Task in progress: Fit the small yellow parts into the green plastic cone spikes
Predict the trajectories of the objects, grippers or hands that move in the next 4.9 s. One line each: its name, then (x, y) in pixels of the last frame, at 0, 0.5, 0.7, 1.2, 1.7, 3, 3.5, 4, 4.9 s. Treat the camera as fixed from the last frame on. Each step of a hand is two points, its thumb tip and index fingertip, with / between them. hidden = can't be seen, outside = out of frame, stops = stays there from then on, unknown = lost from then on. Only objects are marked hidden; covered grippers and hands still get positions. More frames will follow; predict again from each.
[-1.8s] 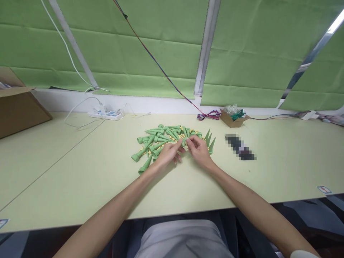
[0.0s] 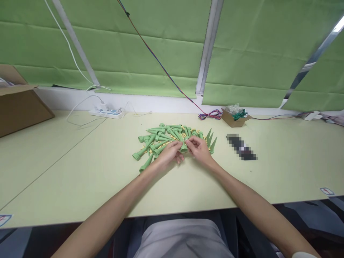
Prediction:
green plastic cone spike: (183, 145) (183, 143) (184, 143) (186, 140) (188, 138) (185, 144) (184, 146) (185, 147) (185, 143)
left hand: (186, 142)/(183, 147) (188, 142)/(181, 148) (185, 143)/(182, 149) (184, 144)/(186, 144) (185, 141)/(183, 143) (186, 151)/(183, 152) (178, 149)/(184, 143) (189, 141)/(187, 149) (187, 146)/(188, 141)
right hand: (185, 140)/(187, 146) (185, 139)/(189, 146) (185, 139)/(189, 146) (186, 138)/(189, 145) (190, 134)/(192, 142) (186, 138)/(189, 147) stops

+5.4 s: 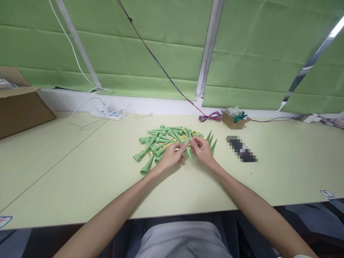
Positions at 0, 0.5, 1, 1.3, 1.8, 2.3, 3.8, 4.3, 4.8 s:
green plastic cone spike: (189, 150) (187, 149) (191, 146) (187, 146) (185, 146) (185, 142) (186, 145) (188, 151) (189, 147)
left hand: (190, 143)/(185, 154) (189, 147)/(184, 147) (186, 149)/(187, 148) (181, 149)/(186, 146) (186, 140)/(185, 149) (191, 146)/(186, 152) (187, 140)/(186, 153) (192, 146)/(183, 154) (185, 150)/(188, 149)

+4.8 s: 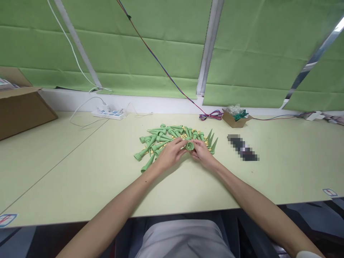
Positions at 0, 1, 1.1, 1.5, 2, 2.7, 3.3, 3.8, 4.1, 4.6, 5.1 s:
green plastic cone spike: (190, 146) (188, 145) (187, 144) (189, 140) (187, 144) (185, 141) (186, 142) (186, 142) (186, 142) (187, 142) (183, 149)
left hand: (186, 149)/(189, 148) (191, 143)/(186, 149) (190, 144)/(183, 150) (187, 146)/(183, 152) (192, 146)/(186, 152) (189, 142)/(184, 150) (188, 144)/(184, 152) (189, 145)/(181, 152) (189, 145)/(183, 152) (189, 149)/(181, 151) (186, 142)/(184, 150)
right hand: (187, 141)/(189, 147) (189, 138)/(193, 146) (189, 138)/(193, 146) (188, 138)/(192, 146) (187, 140)/(193, 149) (182, 145)/(189, 148) (180, 149)/(188, 152) (181, 149)/(189, 153) (181, 150)/(188, 153) (179, 149)/(189, 152) (183, 143)/(189, 149)

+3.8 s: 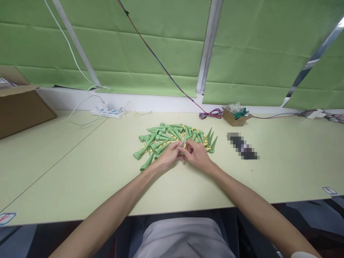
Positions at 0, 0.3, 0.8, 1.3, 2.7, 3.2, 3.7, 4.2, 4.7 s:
green plastic cone spike: (185, 140) (186, 140) (186, 140) (182, 147) (180, 155) stops
left hand: (188, 144)/(180, 150) (188, 144)/(182, 150) (188, 148)/(180, 150) (185, 141)/(184, 149) (179, 143)/(181, 145) (179, 145)/(182, 147) (180, 146)/(182, 148) (179, 146)/(182, 148) (183, 141)/(181, 148)
right hand: (180, 148)/(188, 151) (180, 148)/(187, 151) (178, 147)/(188, 150) (183, 141)/(188, 148) (189, 142)/(188, 145) (191, 147)/(189, 148) (191, 147)/(189, 146) (192, 147)/(191, 149) (187, 145)/(185, 147)

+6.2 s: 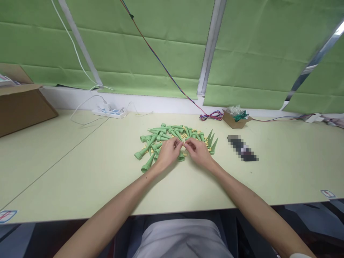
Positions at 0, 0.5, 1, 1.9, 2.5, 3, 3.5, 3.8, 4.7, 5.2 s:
green plastic cone spike: (181, 156) (181, 156) (183, 157) (179, 146) (178, 144) stops
left hand: (182, 142)/(180, 148) (184, 147)/(181, 151) (185, 150)/(183, 156) (178, 142)/(182, 143) (181, 141)/(175, 130) (186, 141)/(182, 144) (187, 140)/(183, 145) (187, 141)/(182, 143) (190, 143)/(185, 147) (190, 143)/(186, 147)
right hand: (184, 144)/(185, 147) (189, 140)/(187, 142) (188, 141)/(186, 143) (189, 141)/(187, 142) (186, 143)/(184, 144) (185, 143)/(184, 144) (185, 143)/(183, 145) (185, 142)/(184, 144) (185, 140)/(190, 152) (185, 140)/(191, 153)

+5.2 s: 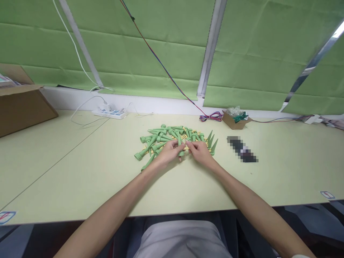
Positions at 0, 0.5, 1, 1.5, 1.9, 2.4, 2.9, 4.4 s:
right hand: (185, 141)/(191, 154) (186, 140)/(192, 154) (184, 144)/(184, 147) (185, 145)/(186, 151) (186, 143)/(191, 152) (187, 140)/(193, 152) (184, 147)/(183, 148) (184, 146)/(184, 148)

